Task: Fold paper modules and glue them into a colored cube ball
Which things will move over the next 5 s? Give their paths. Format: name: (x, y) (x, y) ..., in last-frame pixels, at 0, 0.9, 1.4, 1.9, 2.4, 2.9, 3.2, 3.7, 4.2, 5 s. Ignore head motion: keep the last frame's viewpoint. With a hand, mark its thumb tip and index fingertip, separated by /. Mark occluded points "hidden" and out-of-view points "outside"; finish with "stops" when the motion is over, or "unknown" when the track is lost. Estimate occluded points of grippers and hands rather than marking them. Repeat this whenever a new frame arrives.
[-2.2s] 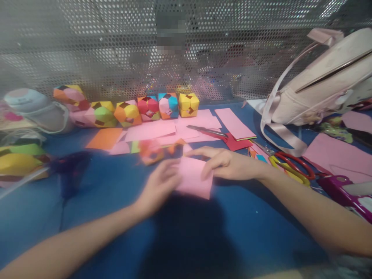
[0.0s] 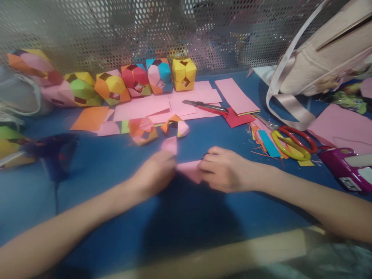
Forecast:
small pink paper square: (191, 170) (196, 170) (193, 162) (191, 167) (190, 173) (188, 173) (188, 173) (188, 173) (190, 174) (192, 173)
left hand: (173, 170)/(179, 173) (185, 174)/(185, 168) (183, 165)/(180, 166) (175, 163)/(179, 163) (173, 165)/(178, 170) (173, 166)/(177, 172) (175, 166)/(175, 173) (174, 166)/(174, 174) (176, 174)/(184, 176) (190, 185)/(190, 177)
right hand: (204, 179)/(210, 181) (214, 154)/(210, 158) (201, 158)/(194, 140) (201, 160)/(194, 152) (197, 168)/(197, 173) (198, 177)/(201, 179) (198, 178)/(200, 179) (199, 178)/(200, 179) (200, 184)/(202, 187) (210, 181)/(203, 178)

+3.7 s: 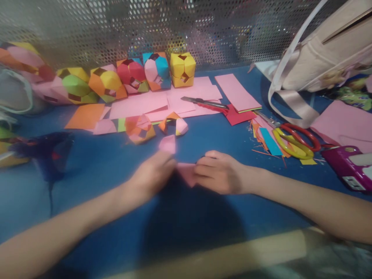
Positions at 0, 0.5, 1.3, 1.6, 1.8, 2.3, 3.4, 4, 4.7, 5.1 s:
small pink paper square: (187, 173) (188, 173) (191, 172) (191, 172) (191, 174) (179, 155) (180, 118) (155, 129) (157, 135) (160, 137)
left hand: (172, 165)/(172, 173) (174, 174)/(183, 176) (189, 185)/(189, 177) (180, 181)/(176, 178) (176, 175)/(179, 168) (162, 152)/(170, 151) (162, 143)/(162, 152) (150, 133)/(154, 128) (150, 142)/(150, 135) (152, 143)/(153, 134)
right hand: (197, 177)/(199, 179) (199, 184)/(201, 187) (209, 181)/(202, 178) (220, 177)/(215, 179) (206, 176)/(209, 175) (187, 145)/(185, 150) (186, 107)/(186, 110) (186, 103)/(190, 115) (187, 109)/(191, 116) (176, 112)/(184, 132)

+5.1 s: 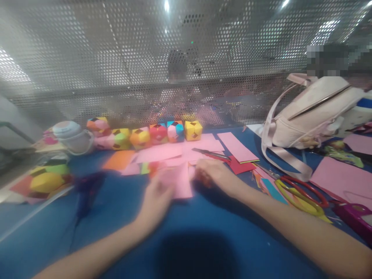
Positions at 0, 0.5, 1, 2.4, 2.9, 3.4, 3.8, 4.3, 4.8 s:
small pink paper square: (178, 181) (184, 188) (192, 201) (193, 201) (193, 203) (192, 202) (195, 204) (197, 205) (197, 206)
left hand: (173, 185)/(173, 177) (176, 187)/(178, 182) (183, 193)/(183, 190) (184, 201)/(182, 187) (189, 202)/(185, 185) (185, 198)/(183, 185) (187, 196)/(190, 187) (191, 198)/(195, 203) (193, 200)/(195, 203)
right hand: (194, 164)/(199, 178) (188, 185)/(191, 185) (192, 194)/(193, 193) (200, 194)/(205, 204) (198, 201)/(196, 203) (199, 197)/(196, 196) (198, 193)/(198, 192) (196, 194)/(196, 198) (195, 195)/(199, 201)

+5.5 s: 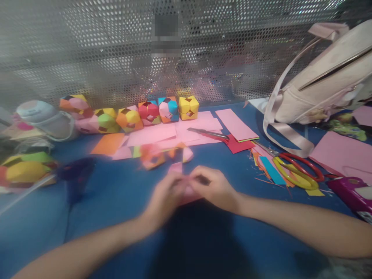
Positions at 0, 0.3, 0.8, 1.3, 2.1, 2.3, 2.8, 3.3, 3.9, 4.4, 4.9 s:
left hand: (186, 181)/(188, 184) (186, 184)/(188, 188) (186, 184)/(188, 190) (185, 179)/(187, 186) (179, 183)/(188, 181) (177, 183)/(187, 179) (185, 181)/(189, 183) (182, 181)/(188, 176) (183, 180)/(190, 181) (185, 180)/(189, 180) (184, 180)/(188, 187)

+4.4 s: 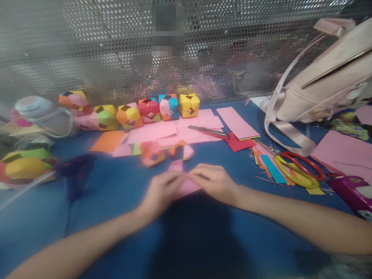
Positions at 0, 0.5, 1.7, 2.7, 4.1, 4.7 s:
left hand: (185, 178)/(189, 178) (184, 177)/(189, 184) (187, 184)/(189, 189) (182, 184)/(184, 190) (182, 181)/(179, 184) (183, 181)/(179, 185)

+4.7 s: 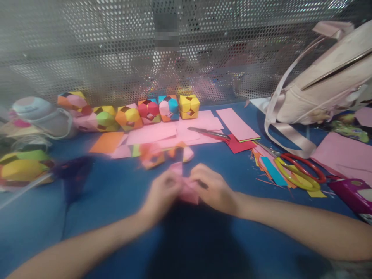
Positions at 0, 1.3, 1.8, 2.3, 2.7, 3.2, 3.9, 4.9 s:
right hand: (192, 181)/(191, 188) (189, 182)/(187, 187) (191, 183)/(197, 186) (192, 177)/(195, 185) (192, 187)/(195, 191) (192, 167)/(189, 177) (188, 181)/(187, 187) (189, 187)/(186, 188)

